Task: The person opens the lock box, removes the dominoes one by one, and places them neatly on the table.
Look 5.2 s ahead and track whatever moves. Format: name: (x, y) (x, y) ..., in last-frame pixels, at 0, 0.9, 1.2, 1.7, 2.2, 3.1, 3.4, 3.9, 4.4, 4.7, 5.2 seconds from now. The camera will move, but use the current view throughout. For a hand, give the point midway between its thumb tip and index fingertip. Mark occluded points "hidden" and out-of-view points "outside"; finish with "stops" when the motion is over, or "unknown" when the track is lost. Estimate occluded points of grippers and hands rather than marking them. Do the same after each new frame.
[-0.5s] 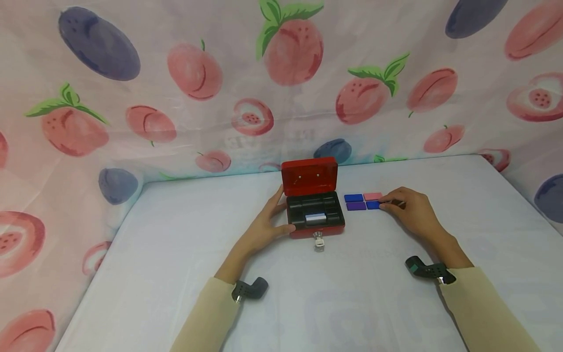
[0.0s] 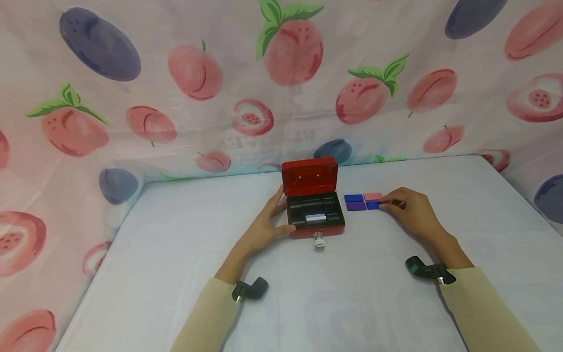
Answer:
right hand: (381, 204) (368, 195) (352, 197) (329, 204) (321, 215) (318, 221) (317, 221) (317, 221) (318, 220) (318, 218) (322, 212)

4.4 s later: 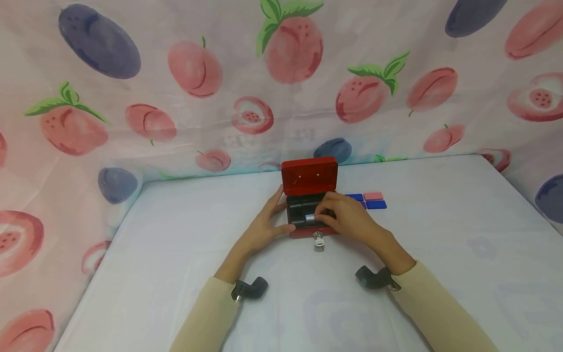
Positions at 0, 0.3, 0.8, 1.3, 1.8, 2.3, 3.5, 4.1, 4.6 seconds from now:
white domino: (313, 216) (313, 217) (317, 210) (317, 210) (318, 210) (319, 210) (345, 199) (359, 206) (361, 214)
right hand: (317, 219) (317, 217) (322, 211) (322, 211) (322, 212) (325, 213) (351, 201) (364, 208) (367, 214)

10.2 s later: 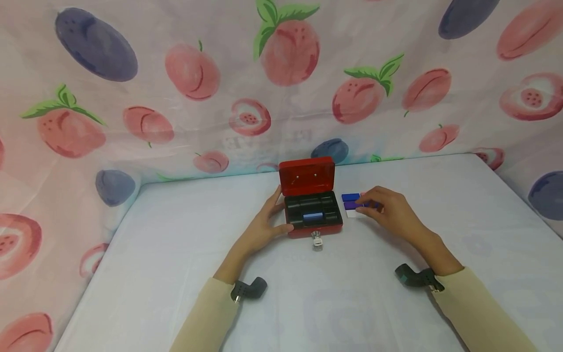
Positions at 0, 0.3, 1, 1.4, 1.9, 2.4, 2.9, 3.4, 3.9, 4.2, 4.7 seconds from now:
right hand: (360, 208) (351, 210) (326, 209) (317, 214) (316, 218) (316, 220) (316, 220) (315, 220) (316, 219) stops

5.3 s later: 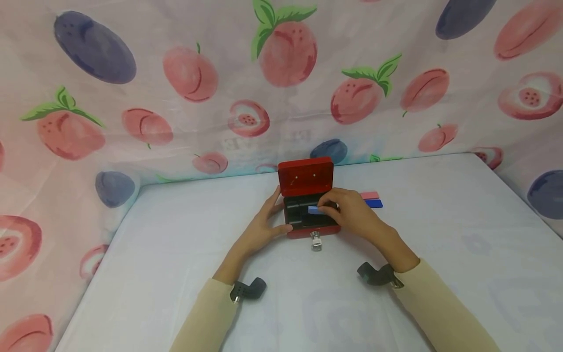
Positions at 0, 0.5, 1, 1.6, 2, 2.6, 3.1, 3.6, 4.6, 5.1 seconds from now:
light blue domino: (316, 210) (316, 209) (319, 207) (344, 200) (367, 197) (374, 204) (377, 209) stops
right hand: (320, 210) (320, 211) (323, 209) (350, 201) (373, 199) (379, 205) (381, 209) stops

